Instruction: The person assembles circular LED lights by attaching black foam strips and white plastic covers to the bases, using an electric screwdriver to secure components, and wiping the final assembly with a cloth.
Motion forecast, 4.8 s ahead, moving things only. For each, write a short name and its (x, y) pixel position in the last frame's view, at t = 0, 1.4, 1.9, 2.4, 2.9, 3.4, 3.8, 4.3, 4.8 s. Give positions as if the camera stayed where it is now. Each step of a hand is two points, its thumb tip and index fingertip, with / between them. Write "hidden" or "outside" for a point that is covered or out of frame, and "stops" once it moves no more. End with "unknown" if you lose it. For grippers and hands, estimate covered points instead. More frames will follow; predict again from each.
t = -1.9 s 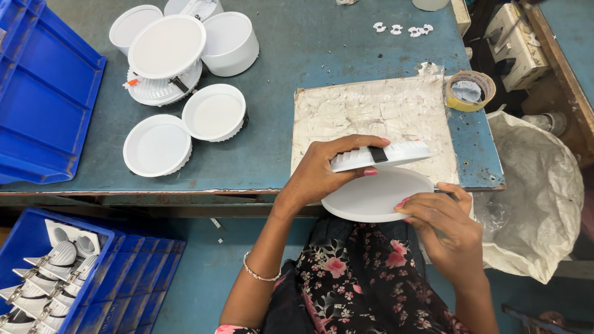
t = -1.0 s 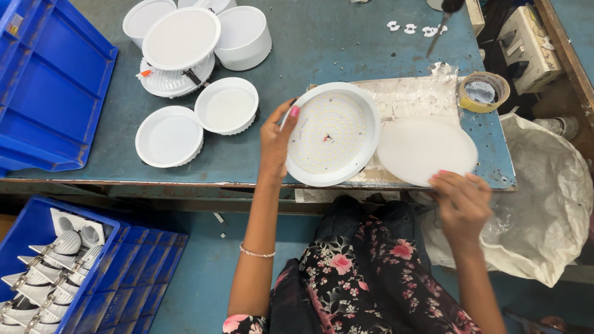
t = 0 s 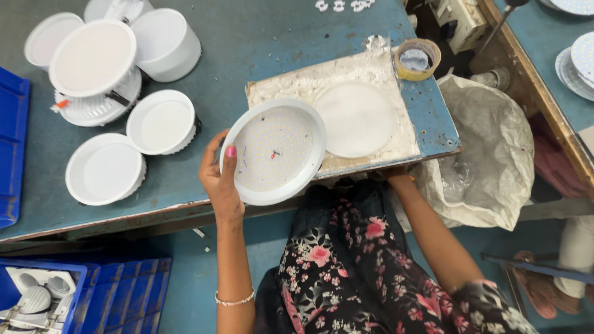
round white LED light base: (274, 152) (275, 152) (271, 150) (269, 148) (270, 142) stops
white wiping cloth: hidden (357, 209) (319, 187) (293, 187) (289, 180) (296, 164) (313, 160) (301, 172) (301, 170)
left hand: (234, 148)/(231, 134) (240, 147)/(233, 132) (242, 146)/(234, 130) (238, 139)/(234, 125) (232, 129)/(231, 121) stops
right hand: (372, 152)/(373, 138) (362, 213)/(358, 199) (316, 189)/(315, 170) (295, 185)/(285, 176) (289, 183)/(285, 173) (288, 170)/(286, 159) (309, 163)/(302, 155) (296, 181)/(288, 169) (300, 182)/(287, 172)

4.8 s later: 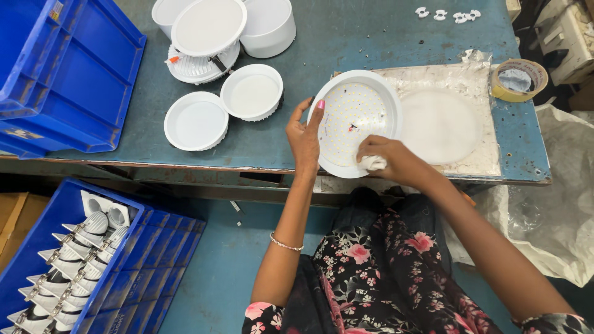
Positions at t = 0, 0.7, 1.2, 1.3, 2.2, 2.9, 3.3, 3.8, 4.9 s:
white wiping cloth: (373, 162) (373, 165) (369, 159) (371, 158) (400, 146) (371, 163) (388, 156) (433, 177) hidden
left hand: (322, 105)/(319, 100) (317, 105)/(314, 101) (326, 104)/(320, 100) (326, 105)/(321, 101) (323, 111)/(318, 104) (326, 111)/(321, 104) (325, 112)/(320, 104) (323, 113)/(317, 106) (308, 120)/(307, 111)
right hand: (369, 173)/(360, 161) (384, 170)/(367, 160) (367, 167)/(369, 150) (368, 166)/(371, 148) (389, 142)/(389, 135) (383, 164)/(371, 158) (377, 149)/(371, 147) (433, 164)/(424, 155) (430, 156)/(434, 149)

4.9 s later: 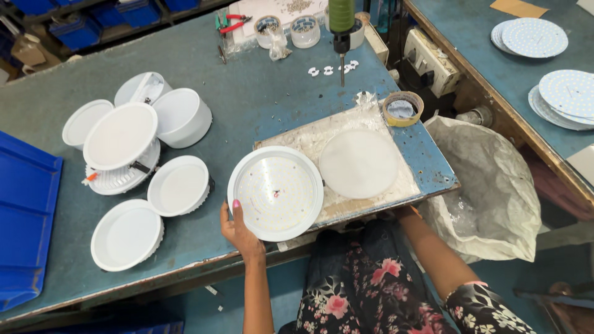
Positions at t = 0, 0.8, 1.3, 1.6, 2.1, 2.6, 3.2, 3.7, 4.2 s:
round white LED light base: (276, 193) (278, 194) (278, 195) (276, 195) (279, 193) (306, 209) (313, 222) (305, 205) (291, 189)
round white diffuser cover: (359, 163) (359, 163) (359, 163) (369, 188) (375, 220) (347, 248) (327, 244) (316, 209) (297, 198)
left hand: (237, 202)/(235, 192) (239, 205)/(237, 196) (240, 206)/(236, 196) (238, 206)/(234, 196) (244, 204)/(238, 192) (289, 218)/(296, 195) (321, 247)/(316, 212) (300, 211)/(302, 187) (296, 193)/(289, 159)
right hand: (369, 188)/(371, 180) (388, 214)/(391, 205) (395, 215)/(388, 195) (390, 220)/(388, 212) (416, 242)/(416, 233) (395, 264)/(391, 257) (365, 255)/(363, 251) (335, 216)/(335, 202) (310, 187)/(306, 173)

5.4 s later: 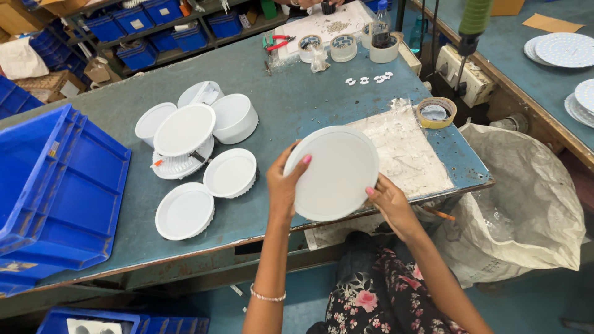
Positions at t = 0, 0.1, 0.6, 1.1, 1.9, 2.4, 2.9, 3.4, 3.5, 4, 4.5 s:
round white LED light base: (330, 173) (332, 174) (348, 166) (356, 194) (352, 193) (351, 192) (349, 191) (343, 187) (341, 187) (335, 184) (336, 183)
round white diffuser cover: (332, 173) (333, 174) (357, 171) hidden hidden hidden hidden hidden hidden hidden hidden
worn off-white work mat: (382, 160) (382, 160) (382, 160) (382, 160) (382, 160) (382, 160) (382, 160) (382, 160) (382, 160) (372, 159) (368, 159)
left hand: (310, 157)/(304, 143) (303, 159)/(299, 148) (345, 178)/(340, 153) (357, 202)/(343, 170) (350, 203)/(342, 164) (348, 208)/(342, 169) (344, 207)/(343, 172) (344, 207)/(343, 176) (343, 206)/(343, 175) (342, 202)/(343, 180) (344, 200)/(345, 178)
right hand: (368, 189)/(364, 174) (370, 190)/(362, 180) (379, 178)/(382, 147) (362, 187)/(359, 177) (356, 164)/(365, 176) (349, 162)/(355, 177) (345, 164)/(357, 182) (329, 114)/(328, 114) (324, 115)/(324, 114) (342, 128)/(340, 123) (357, 141)/(339, 130)

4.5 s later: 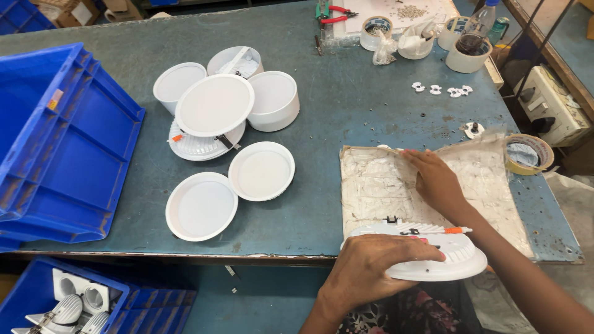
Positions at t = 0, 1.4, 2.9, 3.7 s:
round white LED light base: (420, 252) (428, 251) (434, 273) (436, 275)
left hand: (426, 279)/(439, 254) (429, 275)/(441, 257) (433, 305)/(452, 297) (435, 307)/(468, 304)
right hand: (422, 171)/(403, 152) (423, 175)/(406, 155) (414, 162)/(403, 145) (431, 142)/(414, 142)

